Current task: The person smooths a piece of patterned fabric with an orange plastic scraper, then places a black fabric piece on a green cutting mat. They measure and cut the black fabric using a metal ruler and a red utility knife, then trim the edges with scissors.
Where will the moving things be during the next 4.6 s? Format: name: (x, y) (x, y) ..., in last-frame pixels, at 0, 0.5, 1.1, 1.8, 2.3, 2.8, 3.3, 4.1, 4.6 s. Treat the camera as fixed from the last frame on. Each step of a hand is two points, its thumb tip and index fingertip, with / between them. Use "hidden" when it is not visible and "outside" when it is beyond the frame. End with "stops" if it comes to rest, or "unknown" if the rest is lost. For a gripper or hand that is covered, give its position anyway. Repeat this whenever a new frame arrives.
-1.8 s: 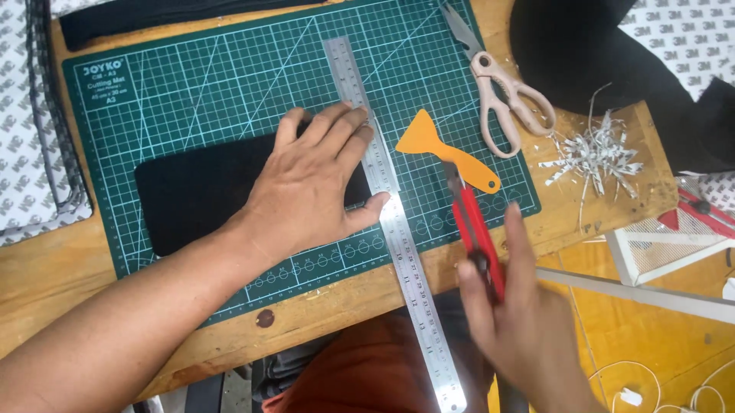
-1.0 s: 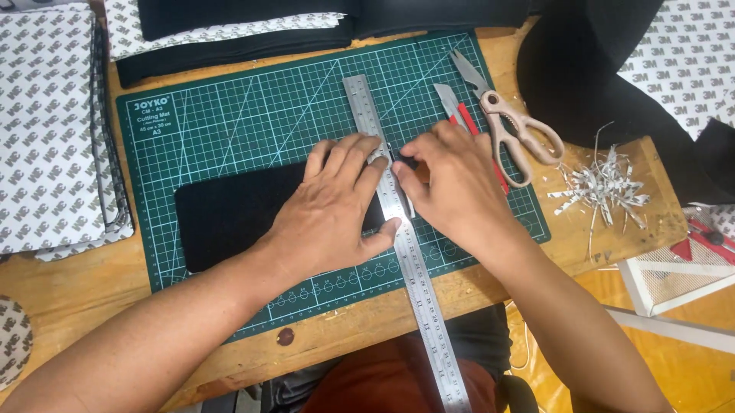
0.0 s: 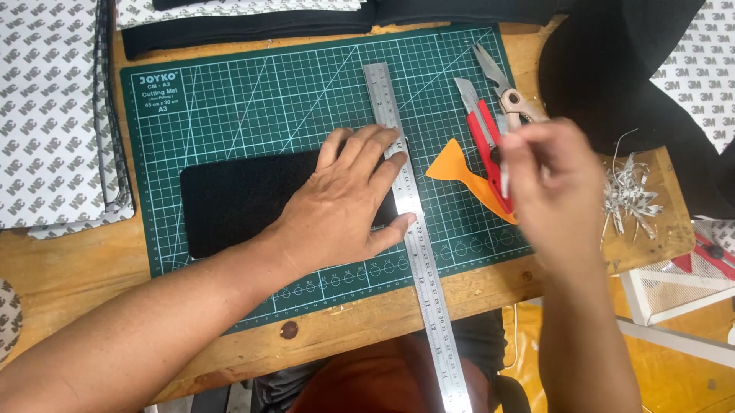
metal ruler: (416, 239) (416, 239) (416, 239) (416, 239) (416, 239) (419, 238) (432, 242) (433, 187) (433, 182)
black rectangular fabric piece: (287, 203) (287, 203) (287, 203) (287, 203) (287, 203) (287, 203) (292, 200) (317, 225) (321, 222)
thin white trimmed strip: (505, 172) (701, 167) (634, 202) (631, 209) hidden hidden hidden hidden hidden
left hand: (412, 222)/(403, 157) (415, 223)/(405, 159) (411, 219)/(404, 159) (411, 219)/(403, 160) (408, 198)/(405, 159) (385, 164)/(394, 149) (277, 171)/(279, 153) (327, 265)/(304, 243) (312, 257)/(322, 214)
right hand: (507, 142)/(507, 151) (711, 168)/(706, 172) (618, 193)/(628, 204) (646, 229)/(637, 204) (664, 216)/(674, 197) (423, 371)/(452, 288) (448, 352)/(472, 277) (467, 320)/(489, 253) (479, 321)/(492, 252)

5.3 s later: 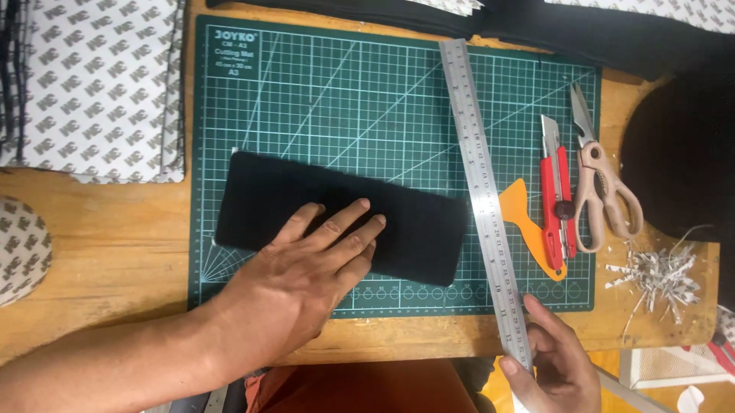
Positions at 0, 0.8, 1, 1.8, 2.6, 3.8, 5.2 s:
metal ruler: (491, 233) (486, 239) (484, 238) (485, 241) (492, 221) (503, 217) (459, 258)
black rectangular fabric piece: (342, 218) (345, 191) (344, 190) (350, 185) (349, 187) (312, 200) (326, 225)
left hand: (318, 280)/(371, 250) (372, 276)/(394, 235) (376, 291)/(392, 231) (368, 282)/(390, 230) (379, 271)/(384, 202) (401, 278)/(376, 193) (434, 237)/(429, 181)
right hand: (501, 360)/(530, 302) (500, 369)/(518, 315) (498, 369)/(514, 314) (499, 364)/(516, 309) (499, 354)/(536, 288) (528, 313)/(559, 283) (447, 382)/(469, 320)

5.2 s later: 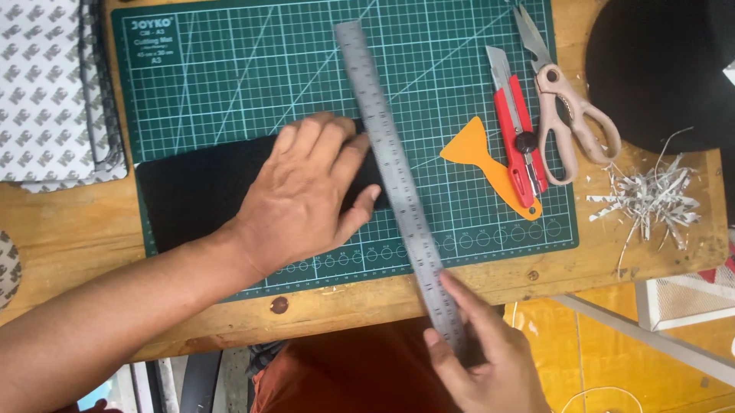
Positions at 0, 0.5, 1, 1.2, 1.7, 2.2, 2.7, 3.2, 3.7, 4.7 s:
black rectangular fabric piece: (262, 193) (263, 188) (268, 182) (270, 181) (274, 179) (278, 175) stops
left hand: (378, 189)/(366, 133) (387, 199)/(373, 140) (390, 198)/(384, 139) (389, 199)/(384, 138) (391, 199)/(389, 136) (400, 203)/(397, 139) (402, 203)/(401, 138) stops
right hand: (428, 341)/(444, 275) (399, 345)/(422, 277) (394, 359)/(424, 277) (396, 354)/(423, 280) (402, 352)/(426, 276) (404, 351)/(427, 276) (404, 353)/(429, 275) (401, 355)/(428, 277) (400, 358)/(431, 277) (521, 161)/(558, 125)

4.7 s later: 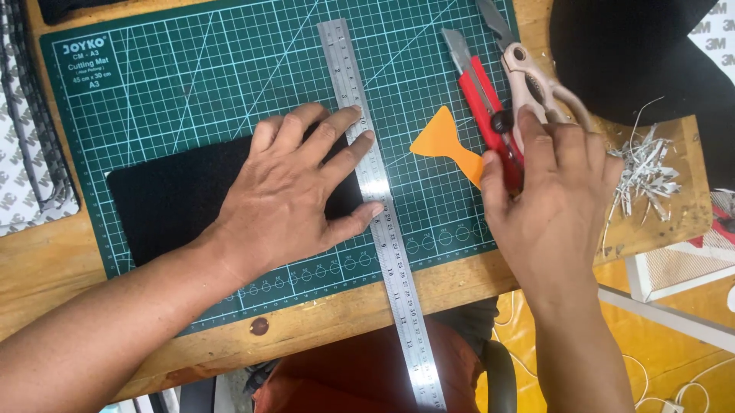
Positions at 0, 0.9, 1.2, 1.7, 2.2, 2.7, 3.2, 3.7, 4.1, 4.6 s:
red utility knife: (486, 108) (489, 92) (502, 87) (498, 98) (463, 215) (420, 223) (406, 219) (396, 213) (393, 222) (405, 257)
right hand: (492, 152)/(526, 111) (486, 120)/(513, 97) (515, 107)/(521, 102) (492, 110)/(508, 92) (459, 257)/(461, 196) (422, 264)/(429, 199) (408, 259)/(418, 194) (396, 255)/(407, 194) (390, 267)/(398, 201) (402, 312)/(412, 240)

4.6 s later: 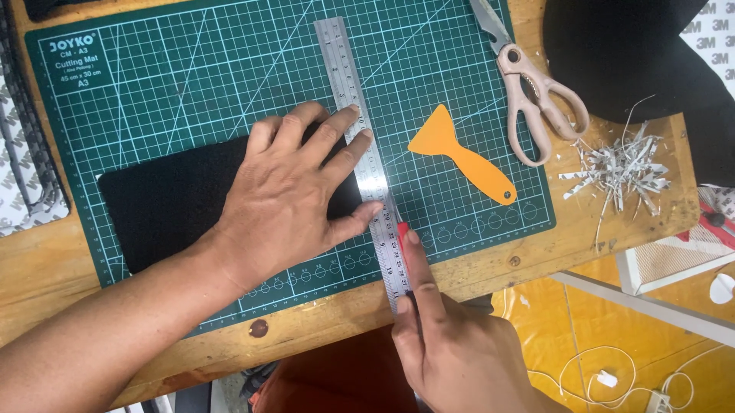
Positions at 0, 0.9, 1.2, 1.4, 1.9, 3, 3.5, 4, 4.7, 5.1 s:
red utility knife: (408, 255) (398, 211) (395, 212) (396, 217) (404, 246) (487, 139) (496, 147) stops
metal ruler: (379, 215) (379, 215) (379, 215) (379, 215) (379, 215) (376, 218) (392, 207) (455, 167) stops
black rectangular fabric piece: (233, 196) (233, 196) (233, 196) (233, 196) (233, 196) (233, 196) (233, 195) (232, 190) (210, 205) (206, 204)
left hand: (380, 210)/(366, 136) (380, 211)/(365, 137) (380, 212)/(365, 136) (380, 213)/(366, 136) (381, 210)/(365, 136) (367, 209)/(348, 139) (335, 163)/(319, 103) (348, 177)/(321, 102) (336, 176)/(306, 148) (333, 171)/(303, 143)
right hand: (405, 310)/(414, 238) (394, 254)/(408, 190) (391, 255)/(398, 191) (391, 263)/(399, 196) (400, 306)/(410, 234) (493, 169)/(521, 145) (412, 292)/(432, 251) (460, 231)/(476, 198) (380, 227)/(380, 222) (390, 218)/(388, 230)

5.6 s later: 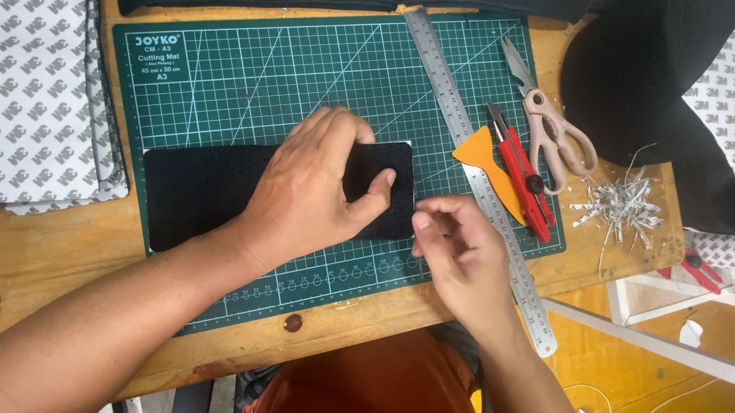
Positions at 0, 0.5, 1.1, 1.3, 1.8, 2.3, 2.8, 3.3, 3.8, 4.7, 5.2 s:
black rectangular fabric piece: (280, 194) (280, 194) (280, 194) (280, 194) (280, 194) (280, 194) (272, 192) (281, 191) (289, 192) (271, 177) (269, 174)
beige-handled scissors: (544, 115) (544, 115) (544, 115) (544, 115) (544, 115) (544, 115) (544, 115) (544, 115) (550, 112) (575, 117) (464, 173)
left hand: (387, 175)/(366, 146) (383, 168)/(361, 142) (381, 167)/(359, 144) (383, 168)/(361, 146) (384, 174)/(363, 147) (383, 170)/(361, 145) (380, 164)/(362, 139) (388, 166)/(377, 138) (394, 165)/(391, 150) (384, 145)/(381, 142) (385, 141)/(379, 141)
right hand: (417, 220)/(415, 213) (432, 225)/(417, 220) (438, 231)/(437, 246) (453, 222)/(446, 263) (414, 198)/(433, 180) (473, 214)/(462, 199) (649, 264)/(622, 282) (593, 238)/(612, 243) (556, 166)/(568, 127) (588, 176)/(600, 103) (503, 236)/(461, 176)

